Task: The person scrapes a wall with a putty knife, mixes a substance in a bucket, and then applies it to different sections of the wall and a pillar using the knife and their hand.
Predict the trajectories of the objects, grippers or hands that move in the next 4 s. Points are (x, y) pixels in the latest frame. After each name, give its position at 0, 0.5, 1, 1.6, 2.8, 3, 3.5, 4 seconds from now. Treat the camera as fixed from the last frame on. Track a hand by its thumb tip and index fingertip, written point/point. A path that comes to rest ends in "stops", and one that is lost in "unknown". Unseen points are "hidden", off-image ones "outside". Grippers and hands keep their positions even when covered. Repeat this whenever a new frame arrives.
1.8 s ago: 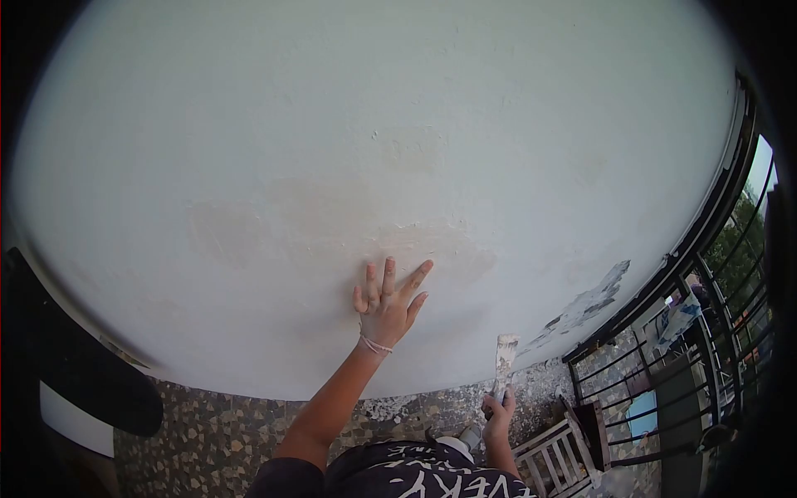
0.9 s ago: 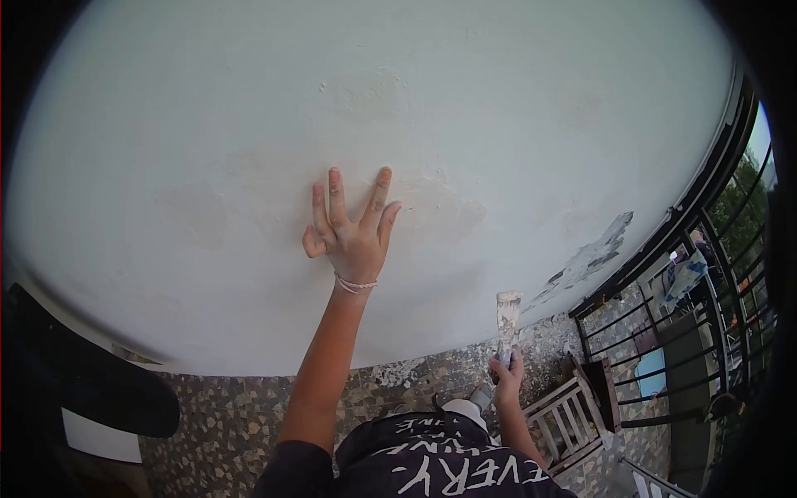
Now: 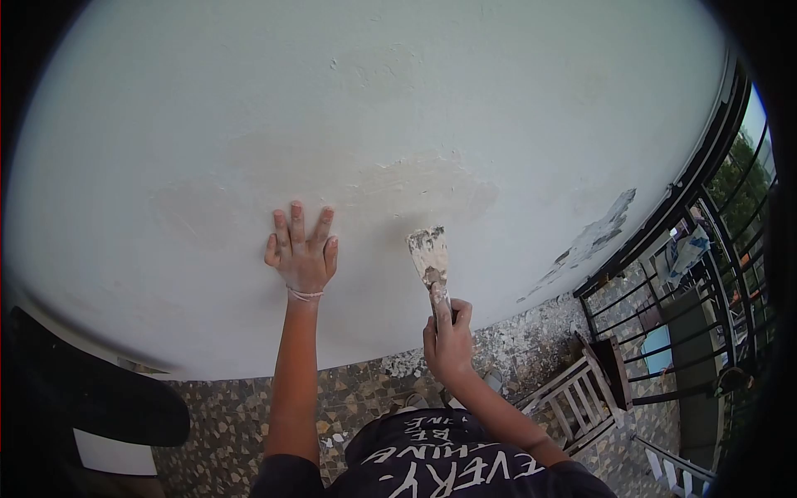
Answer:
putty knife: (435, 278) (417, 274) (417, 250) (427, 229) (424, 288) (435, 252) (407, 286) (431, 212)
right hand: (432, 322)/(438, 288) (418, 319)/(419, 285) (418, 299)/(417, 256) (420, 271)/(429, 234) (416, 328)/(425, 290) (418, 293)/(433, 249) (404, 319)/(408, 286) (414, 255)/(429, 211)

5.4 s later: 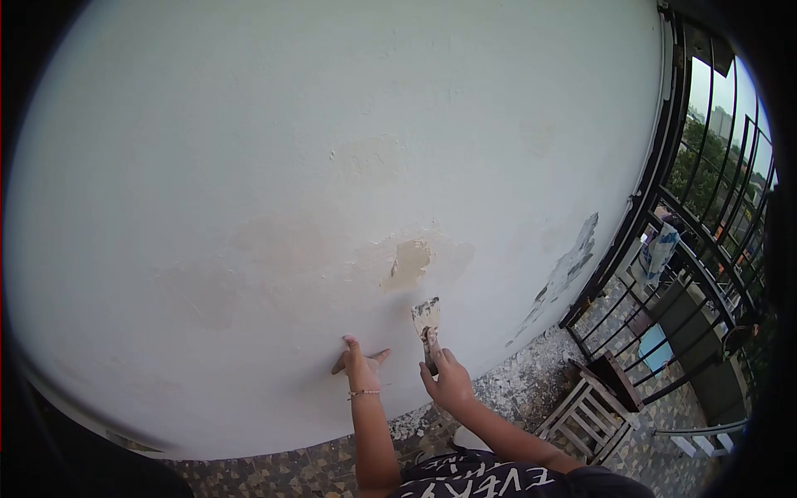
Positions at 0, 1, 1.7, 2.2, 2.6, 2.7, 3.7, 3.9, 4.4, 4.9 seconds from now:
putty knife: (428, 334) (425, 344) (412, 313) (400, 353) (403, 329) (410, 315) (413, 323) (414, 351) (412, 295) (423, 334)
left hand: (342, 336)/(347, 344) (338, 336)/(343, 346) (338, 340)/(345, 345) (341, 339)/(345, 347) (339, 342)/(347, 346) (340, 340)/(349, 344) (337, 341)/(345, 347) (338, 342)/(341, 351) (338, 341)/(348, 346) (328, 349)/(332, 359)
right hand: (423, 367)/(430, 340) (428, 388)/(434, 355) (407, 367)/(417, 328) (408, 399)/(410, 364) (428, 366)/(417, 336) (431, 357)/(422, 324) (406, 368)/(416, 329) (412, 390)/(420, 356) (398, 337)/(411, 299) (410, 373)/(426, 337)

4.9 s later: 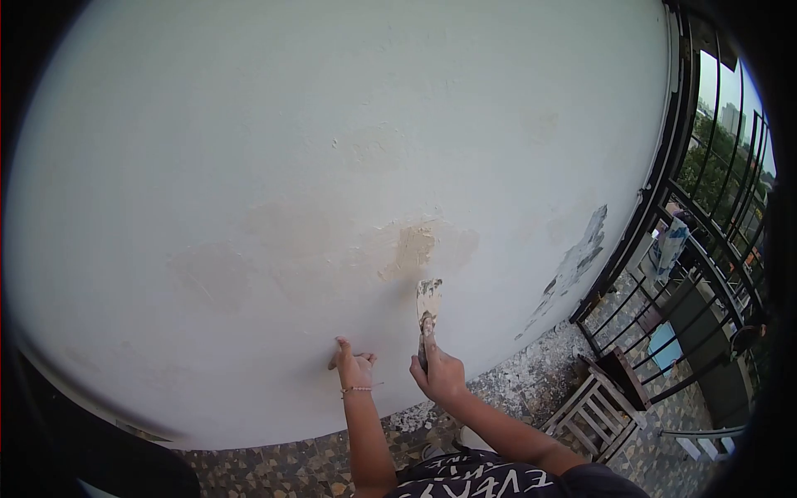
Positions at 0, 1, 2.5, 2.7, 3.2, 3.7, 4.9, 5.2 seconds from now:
putty knife: (427, 321) (411, 273) (418, 262) (411, 271) (425, 312) (390, 334) (406, 328) (404, 304)
left hand: (335, 337)/(340, 348) (319, 369)/(329, 372) (323, 373)/(336, 367) (332, 369)/(339, 363) (333, 373)/(337, 370) (337, 389)/(341, 385) (327, 409)/(334, 399) (317, 416)/(324, 406)
right hand: (413, 360)/(429, 324) (393, 318)/(415, 276) (402, 308)/(421, 267) (395, 313)/(412, 274) (413, 351)/(428, 313) (387, 368)/(392, 337) (416, 343)/(409, 343) (412, 319)/(408, 324)

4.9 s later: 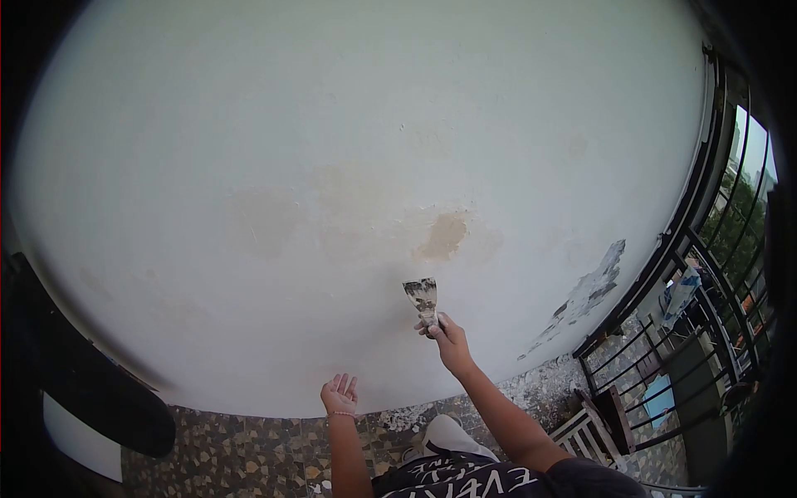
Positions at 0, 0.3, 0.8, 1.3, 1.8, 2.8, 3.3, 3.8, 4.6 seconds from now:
putty knife: (426, 309) (426, 291) (423, 287) (427, 309) (399, 356) (186, 460) (134, 397) (93, 334) (131, 393)
left hand: (330, 381)/(338, 374) (319, 385)/(326, 378) (320, 386)/(327, 381) (330, 405)/(340, 401) (328, 388)/(336, 383) outside outside (122, 443)/(126, 441) (98, 331)/(88, 306)
right hand: (432, 324)/(425, 324) (431, 306)/(426, 310) (429, 301)/(423, 303) (431, 318)/(425, 318) (405, 366)/(402, 363) (195, 453)/(199, 452) (129, 388)/(136, 390) (97, 314)/(95, 318) (130, 388)/(134, 388)

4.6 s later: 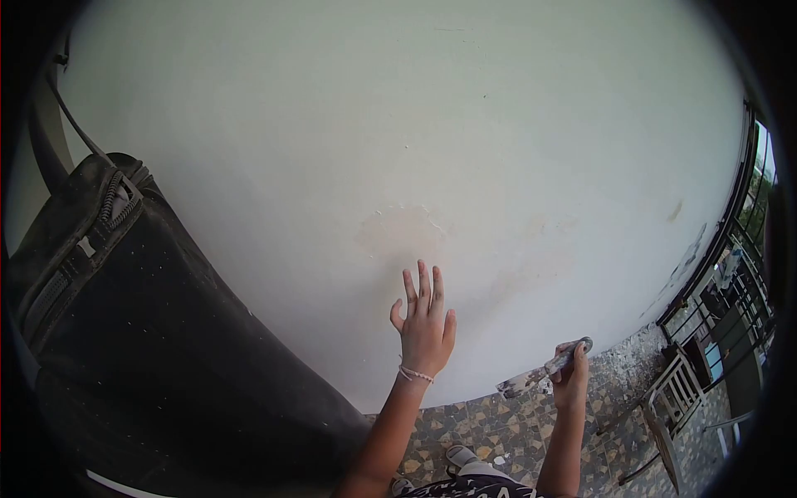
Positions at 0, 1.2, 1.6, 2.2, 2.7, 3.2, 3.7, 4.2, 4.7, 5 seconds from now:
putty knife: (545, 370) (489, 375) (417, 273) (440, 303) (489, 336) (481, 319) (478, 233) (470, 219) (595, 314) (612, 366)
left hand: (449, 310)/(433, 269) (348, 226)/(355, 257) (354, 227)/(339, 234) (351, 225)/(338, 231) (415, 241)/(376, 204) (413, 239)/(366, 192) (409, 239)/(378, 181) (410, 238)/(376, 178) (432, 230)/(368, 176) (426, 231)/(367, 179)
right hand: (585, 344)/(567, 351) (473, 340)/(479, 355) (407, 275)/(428, 275) (428, 257)/(445, 264) (489, 293)/(495, 300) (490, 272)/(491, 274) (519, 201)/(522, 197) (507, 189)/(512, 184) (663, 301)/(662, 287) (671, 355)/(677, 337)

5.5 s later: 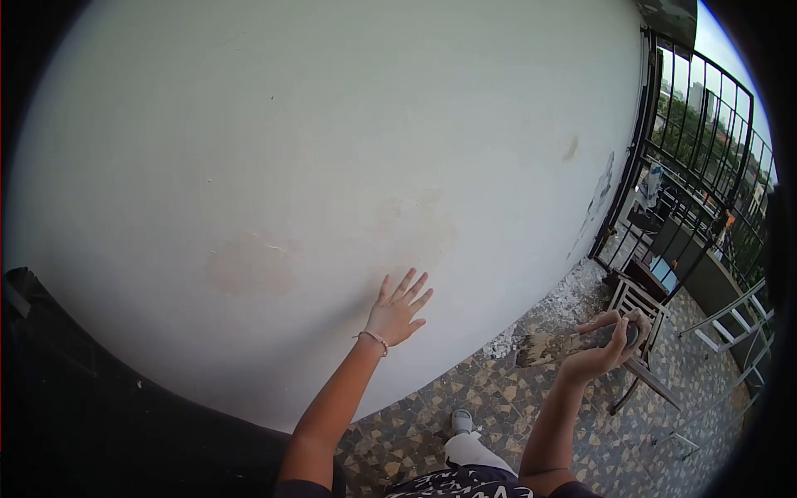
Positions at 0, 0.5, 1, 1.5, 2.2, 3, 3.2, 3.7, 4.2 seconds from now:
putty knife: (577, 341) (554, 358) (563, 357) (560, 353) (570, 369) (445, 270) (419, 260) stops
left hand: (422, 319)/(431, 282) (335, 339)/(308, 331) (385, 294)/(363, 278) (360, 309)/(326, 308) (409, 298)/(424, 278) (343, 305)/(347, 288) (341, 307)/(346, 291) stops
right hand: (627, 326)/(631, 312) (582, 341)/(589, 334) (588, 339)/(592, 334) (583, 334)/(582, 329) (596, 350)/(591, 348) (446, 273)/(444, 261) (423, 264)/(420, 252) stops

